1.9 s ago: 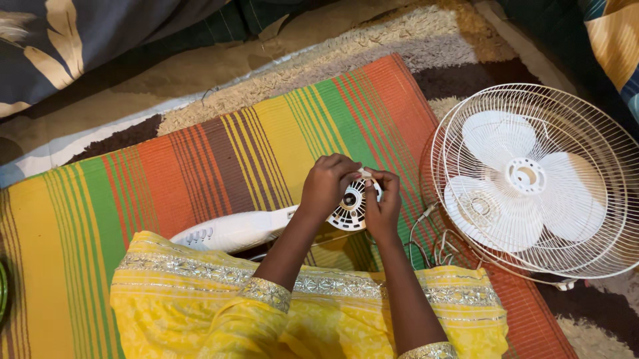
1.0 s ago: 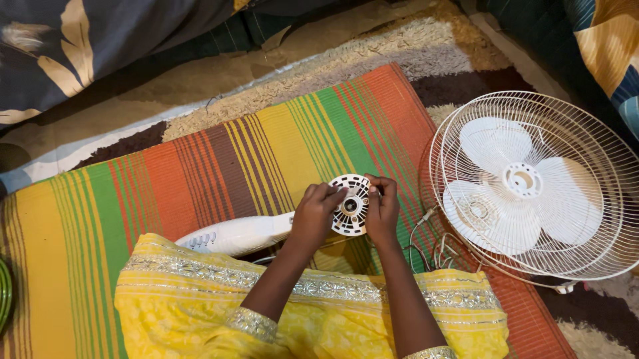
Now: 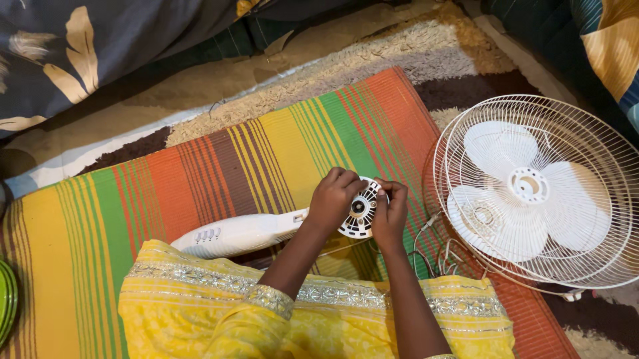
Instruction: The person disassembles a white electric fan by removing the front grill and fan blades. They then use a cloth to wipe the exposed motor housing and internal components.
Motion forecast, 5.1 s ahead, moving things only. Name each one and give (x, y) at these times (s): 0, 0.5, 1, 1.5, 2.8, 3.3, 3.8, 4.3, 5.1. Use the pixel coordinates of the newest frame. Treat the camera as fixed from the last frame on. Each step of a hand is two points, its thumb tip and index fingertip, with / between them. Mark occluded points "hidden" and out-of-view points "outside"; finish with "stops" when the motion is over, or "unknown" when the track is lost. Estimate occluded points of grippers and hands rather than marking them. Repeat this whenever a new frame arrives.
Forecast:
small whitish cloth: (363, 183) (351, 190) (344, 200) (371, 183) (342, 198) (355, 181) (341, 195) (334, 216) (330, 212)
left hand: (356, 194)/(365, 184) (337, 210)/(352, 192) (333, 213)/(345, 198) (356, 193)/(366, 184) (338, 206)/(342, 196) (350, 189)/(351, 178) (332, 208)/(338, 193) (321, 224)/(333, 209) (325, 221)/(329, 206)
right hand: (382, 192)/(383, 186) (382, 192)/(383, 186) (382, 192)/(384, 186) (382, 192)/(384, 186) (382, 190)/(384, 185) (382, 190)/(385, 185) (384, 192)/(386, 186) (379, 193)/(383, 186) (344, 238)/(344, 233)

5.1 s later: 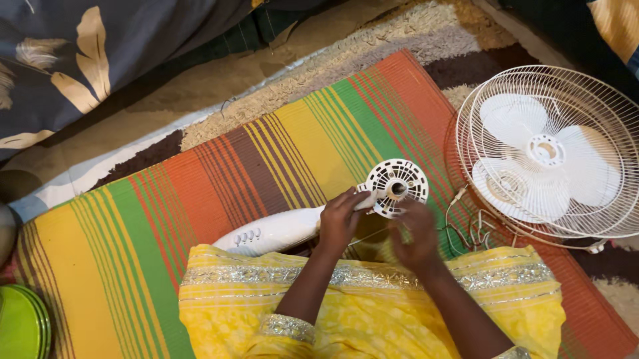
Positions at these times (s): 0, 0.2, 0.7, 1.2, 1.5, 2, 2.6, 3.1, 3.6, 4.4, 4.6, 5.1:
small whitish cloth: (367, 199) (363, 201) (351, 205) (354, 207) (359, 209) (374, 213) (391, 211) (408, 206) (421, 194) (419, 182) (415, 185) (413, 190)
left hand: (362, 210)/(366, 193) (358, 209)/(361, 188) (357, 215)/(345, 175) (350, 216)/(348, 178) (354, 217)/(361, 185) (363, 218)/(363, 184) (368, 218)/(368, 184) (370, 219)/(369, 184) (372, 220)/(367, 193) (378, 220)/(364, 193) (376, 220)/(363, 191) (373, 220)/(360, 187)
right hand: (392, 221)/(394, 215) (354, 229)/(353, 206) (358, 215)/(358, 205) (367, 218)/(358, 204) (372, 221)/(362, 206) (386, 226)/(374, 210) (402, 223)/(392, 211) (421, 213)/(410, 204) (430, 201)/(421, 193) (425, 190)/(423, 188) (420, 201)/(418, 191) (413, 205)/(413, 196)

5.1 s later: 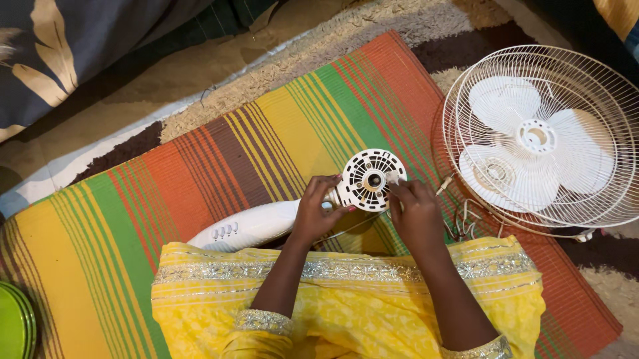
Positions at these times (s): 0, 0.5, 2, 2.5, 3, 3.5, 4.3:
small whitish cloth: (392, 179) (388, 186) (385, 200) (396, 182) (389, 183) (365, 198) (345, 202)
left hand: (353, 210)/(340, 177) (353, 210)/(340, 178) (354, 210)/(340, 179) (352, 209)/(339, 179) (352, 210)/(338, 178) (351, 209)/(338, 179) (340, 210)/(336, 183)
right hand: (392, 194)/(392, 185) (387, 202)/(386, 191) (395, 204)/(386, 195) (405, 192)/(400, 177) (390, 195)/(388, 184) (368, 213)/(362, 199) (355, 216)/(344, 202)

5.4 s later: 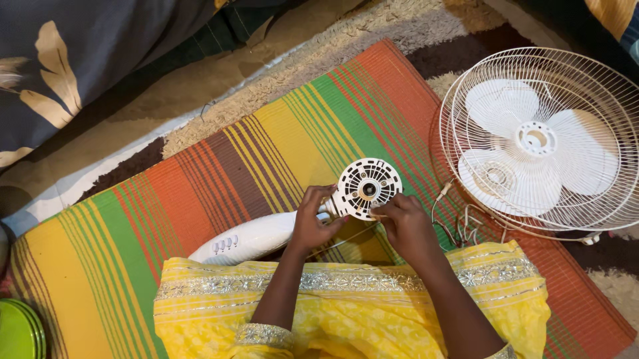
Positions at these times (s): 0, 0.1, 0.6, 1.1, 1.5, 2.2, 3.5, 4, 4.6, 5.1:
small whitish cloth: (374, 211) (375, 212) (375, 212) (361, 213) (384, 206) (390, 171) (389, 170) (398, 190) (388, 205) (423, 194)
right hand: (383, 219)/(375, 210) (383, 219)/(375, 210) (382, 219)/(374, 212) (370, 225)/(360, 213) (390, 211)/(383, 201) (397, 181)/(390, 173) (400, 182)/(390, 171) (405, 202)/(398, 192) (394, 215)/(387, 204) (427, 195)/(437, 189)

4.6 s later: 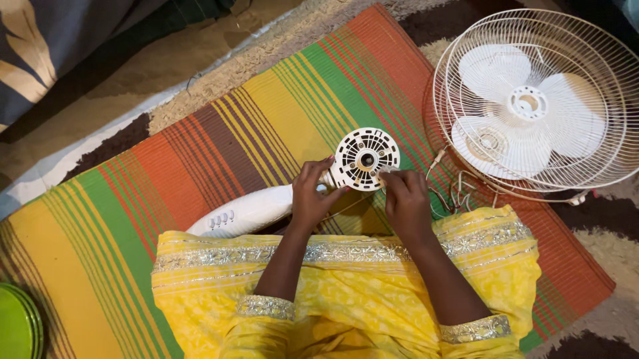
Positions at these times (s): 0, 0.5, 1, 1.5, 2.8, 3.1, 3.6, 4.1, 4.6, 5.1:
white fan body with motor housing: (366, 160) (366, 161) (368, 162) (373, 173) (373, 171) stops
small whitish cloth: (383, 175) (418, 163) (405, 171) (403, 154) (403, 151) (405, 154) (408, 162) (409, 170) (404, 180) (395, 191)
left hand: (348, 190)/(333, 158) (348, 191)/(333, 160) (351, 193)/(335, 164) (359, 204)/(339, 172) (358, 201)/(339, 171) (357, 201)/(338, 170) stops
right hand: (390, 185)/(383, 173) (423, 163)/(432, 158) (399, 173)/(405, 168) (393, 148)/(399, 144) (396, 146)/(394, 139) (398, 150)/(398, 144) (400, 158)/(404, 154) (400, 166)/(405, 164) (397, 178)/(401, 172) (392, 189)/(390, 179)

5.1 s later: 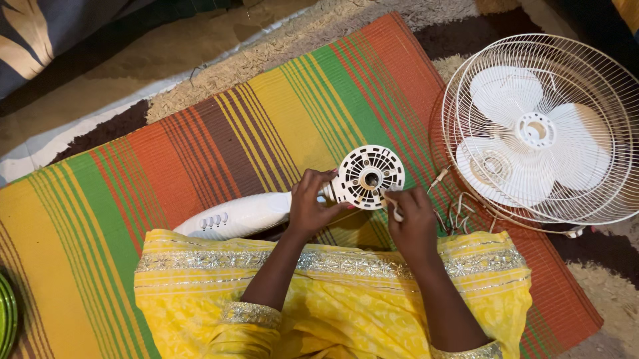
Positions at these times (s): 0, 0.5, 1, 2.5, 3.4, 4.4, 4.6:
small whitish cloth: (392, 205) (403, 193) (377, 214) (363, 211) (324, 189) stops
left hand: (352, 208)/(334, 176) (352, 206)/(334, 172) (352, 206)/(334, 172) (349, 205)/(332, 172) (330, 203)/(324, 164) (336, 203)/(325, 172) (339, 202)/(324, 175)
right hand: (390, 204)/(389, 193) (404, 199)/(401, 186) (382, 223)/(372, 204) (368, 216)/(361, 202) (331, 196)/(324, 177) (331, 189)/(323, 174) (328, 176)/(322, 173)

